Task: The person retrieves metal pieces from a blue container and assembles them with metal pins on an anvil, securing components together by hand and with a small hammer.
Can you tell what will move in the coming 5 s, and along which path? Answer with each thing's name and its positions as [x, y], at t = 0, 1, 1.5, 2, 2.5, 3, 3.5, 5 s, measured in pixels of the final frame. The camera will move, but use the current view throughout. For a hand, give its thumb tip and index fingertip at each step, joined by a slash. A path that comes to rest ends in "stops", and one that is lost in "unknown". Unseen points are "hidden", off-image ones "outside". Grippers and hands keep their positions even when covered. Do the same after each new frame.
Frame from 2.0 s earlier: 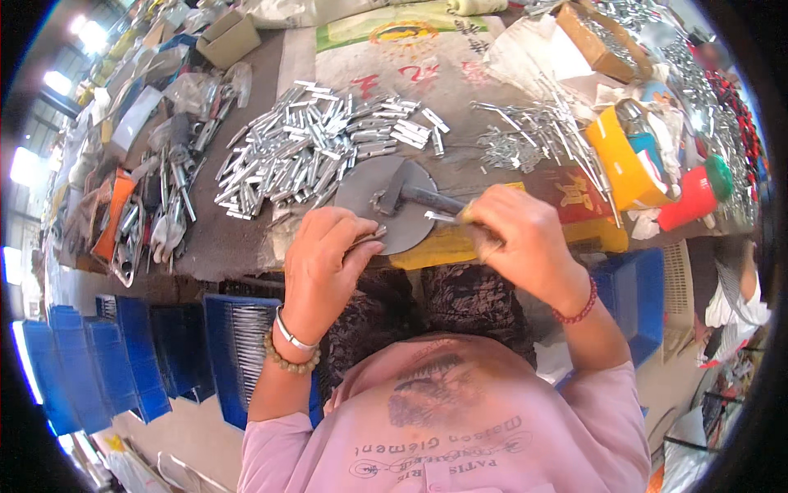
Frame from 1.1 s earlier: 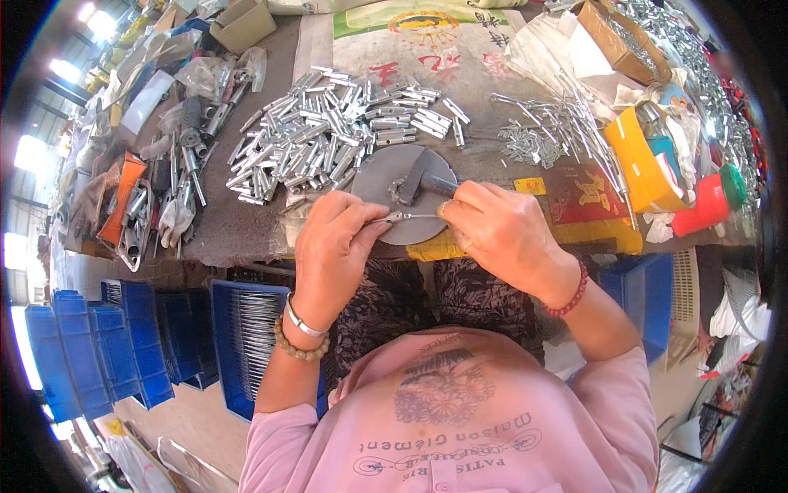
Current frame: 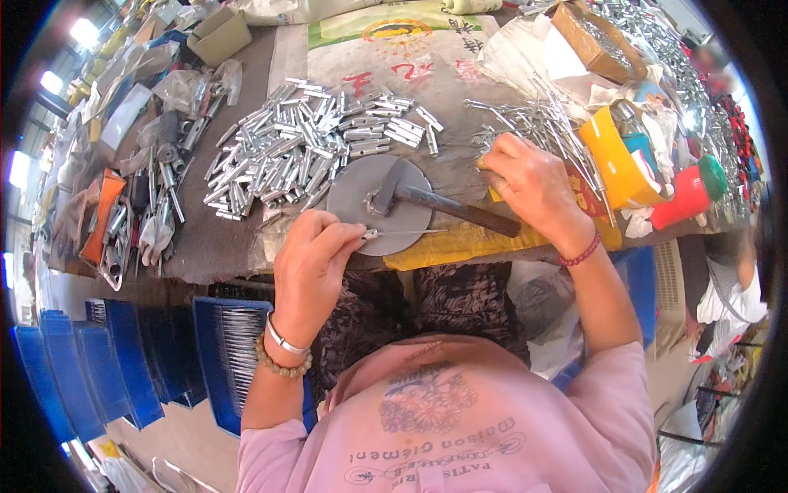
small hammer with dark handle: [431, 202] hidden hidden [419, 195] [407, 224] [422, 207] [402, 194] [406, 188]
silver metal socket tube: [367, 234] hidden hidden [371, 233] [362, 234] [366, 237] [365, 236] [236, 348]
thin metal rod: [409, 232] hidden hidden [412, 228] [407, 227] [400, 226] [403, 226] [255, 353]
left hand: [352, 242]/[356, 228] [361, 241]/[356, 234] [361, 238]/[358, 229] [357, 241]/[357, 227] [358, 243]/[355, 230] [356, 246]/[354, 232] [356, 247]/[358, 231] [247, 352]/[234, 347]
right hand: [494, 176]/[491, 169] [390, 235]/[388, 232] [386, 235]/[381, 229] [461, 218]/[438, 190] [455, 247]/[419, 221] [464, 247]/[422, 220] [451, 217]/[418, 187] [440, 248]/[435, 218]

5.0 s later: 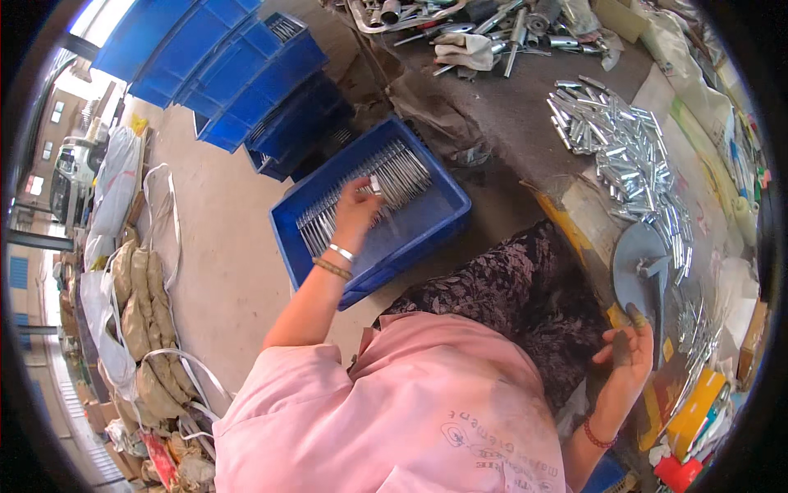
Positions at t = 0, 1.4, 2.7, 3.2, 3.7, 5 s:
silver metal socket tube: hidden [539, 107] [614, 271] stops
left hand: [381, 200]/[371, 183] [537, 133]/[531, 121] [604, 270]/[615, 264] stops
right hand: [620, 331]/[629, 310] [621, 364]/[633, 345] [633, 313]/[639, 308] [638, 314]/[639, 318] [634, 317]/[637, 318] [649, 298]/[654, 290]

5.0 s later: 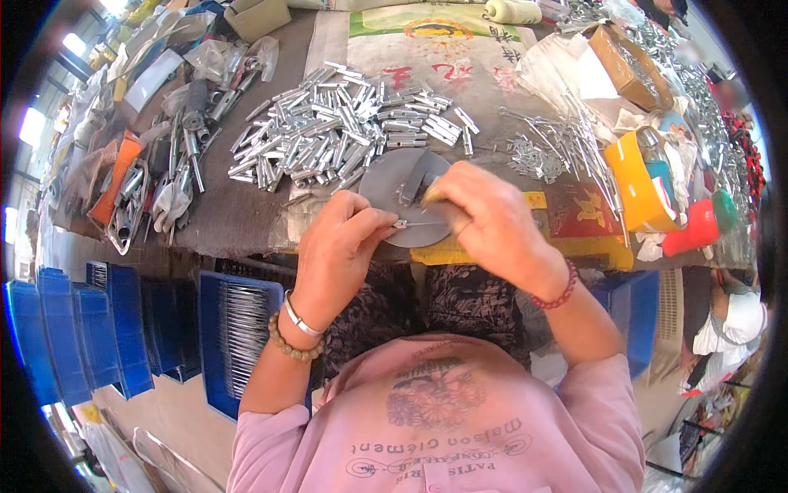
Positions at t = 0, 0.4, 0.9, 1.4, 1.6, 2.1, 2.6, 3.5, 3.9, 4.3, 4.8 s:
small hammer with dark handle: [424, 179] [424, 179] [424, 179] [424, 179] [424, 179] [452, 182] [433, 212] [468, 199] [435, 191] [448, 188] [448, 188]
silver metal socket tube: [398, 224] [399, 225] [397, 224] [396, 221] [395, 220] [394, 217] [397, 224] [397, 221] [396, 224] [394, 230] [375, 241]
thin metal rod: [426, 224] hidden hidden hidden hidden hidden [425, 223] [434, 213] [431, 223] [421, 259] [398, 283]
left hand: [385, 231]/[387, 220] [382, 233]/[386, 219] [382, 230]/[384, 218] [375, 237]/[372, 228] [380, 233]/[381, 220] [382, 225]/[385, 214] [384, 232]/[385, 220] [383, 230]/[387, 216] [384, 234]/[388, 217] [388, 240]/[392, 215] [386, 265]/[353, 223]
right hand: [447, 203]/[441, 195] [423, 223]/[417, 216] [421, 228]/[417, 218] [405, 234]/[404, 228] [408, 235]/[402, 224] [479, 206]/[470, 178] [485, 247]/[449, 217] [497, 240]/[469, 218] [478, 214]/[457, 185] [441, 283]/[441, 261] [408, 312]/[403, 295]

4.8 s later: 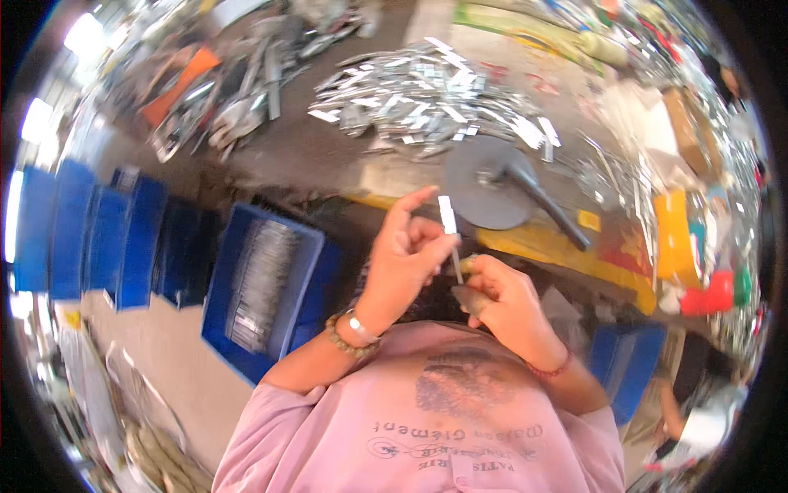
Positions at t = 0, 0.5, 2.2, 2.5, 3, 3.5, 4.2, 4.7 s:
silver metal socket tube: [447, 214] [263, 267] hidden hidden hidden hidden hidden hidden
thin metal rod: [457, 261] [290, 282] hidden hidden hidden hidden hidden hidden
silver metal socket tube: hidden hidden [357, 134] [357, 125] [459, 201] [469, 201] [468, 208] [467, 209]
thin metal rod: hidden hidden hidden hidden [519, 208] [503, 215] [502, 215] [506, 220]
left hand: [453, 240]/[429, 191] [273, 272]/[255, 265] [346, 149]/[347, 131] [357, 145]/[355, 117] [460, 210]/[461, 190] [460, 207]/[463, 193] [458, 213]/[463, 198] [456, 214]/[460, 202]
right hand: [457, 291]/[456, 275] [538, 232]/[540, 211] [560, 251]/[565, 228] [617, 177]/[614, 159] [516, 219]/[520, 209] [535, 235]/[535, 233] [531, 228]/[529, 226] [590, 189]/[589, 178]

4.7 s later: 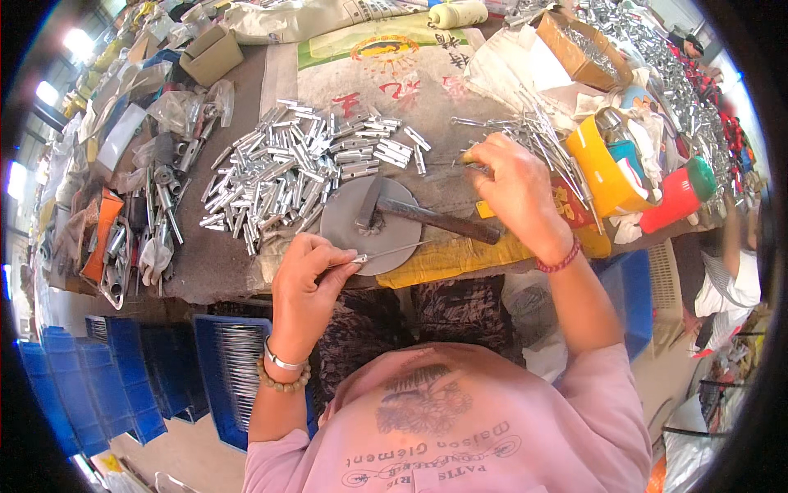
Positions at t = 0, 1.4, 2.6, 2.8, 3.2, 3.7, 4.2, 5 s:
small hammer with dark handle: [419, 216] [419, 216] [385, 253] [398, 243] [414, 195] [406, 190] [398, 185] [398, 185]
right hand: [476, 173]/[470, 162] [377, 256]/[375, 254] [454, 271]/[414, 248] [460, 268]/[416, 248] [458, 212]/[431, 187] [357, 189]/[345, 185] [369, 239]/[348, 230] [367, 251]/[351, 238]

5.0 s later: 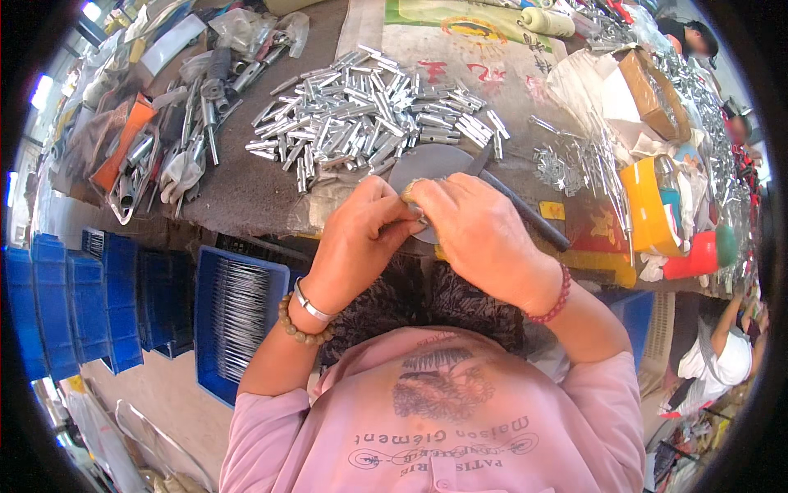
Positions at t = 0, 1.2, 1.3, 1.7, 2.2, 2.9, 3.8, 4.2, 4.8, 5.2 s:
small hammer with dark handle: [510, 197] [495, 202] [465, 215] [453, 211] [499, 178] [539, 199] stops
silver metal socket tube: [420, 221] [427, 214] [421, 217] [417, 211] [425, 212] [420, 201] [452, 182] [407, 199] [421, 227] [410, 228]
thin metal rod: hidden [461, 216] [465, 214] [478, 203] [467, 199] [453, 202] [462, 205] [423, 213] [433, 241] [430, 242]
left hand: [412, 229]/[407, 217] [414, 222]/[414, 211] [416, 224]/[414, 211] [414, 222]/[413, 209] [411, 221]/[422, 204] [407, 213]/[416, 196] [438, 188]/[446, 174] [388, 209]/[402, 196] [405, 239]/[411, 221] [400, 241]/[405, 224]
right hand: [433, 217]/[424, 199] [524, 246]/[499, 201] [515, 252]/[491, 212] [495, 256]/[467, 223] [525, 207]/[512, 170] [488, 226]/[482, 217] [477, 235]/[464, 221] [446, 234]/[432, 212] [445, 260]/[440, 238] [447, 264]/[442, 244]

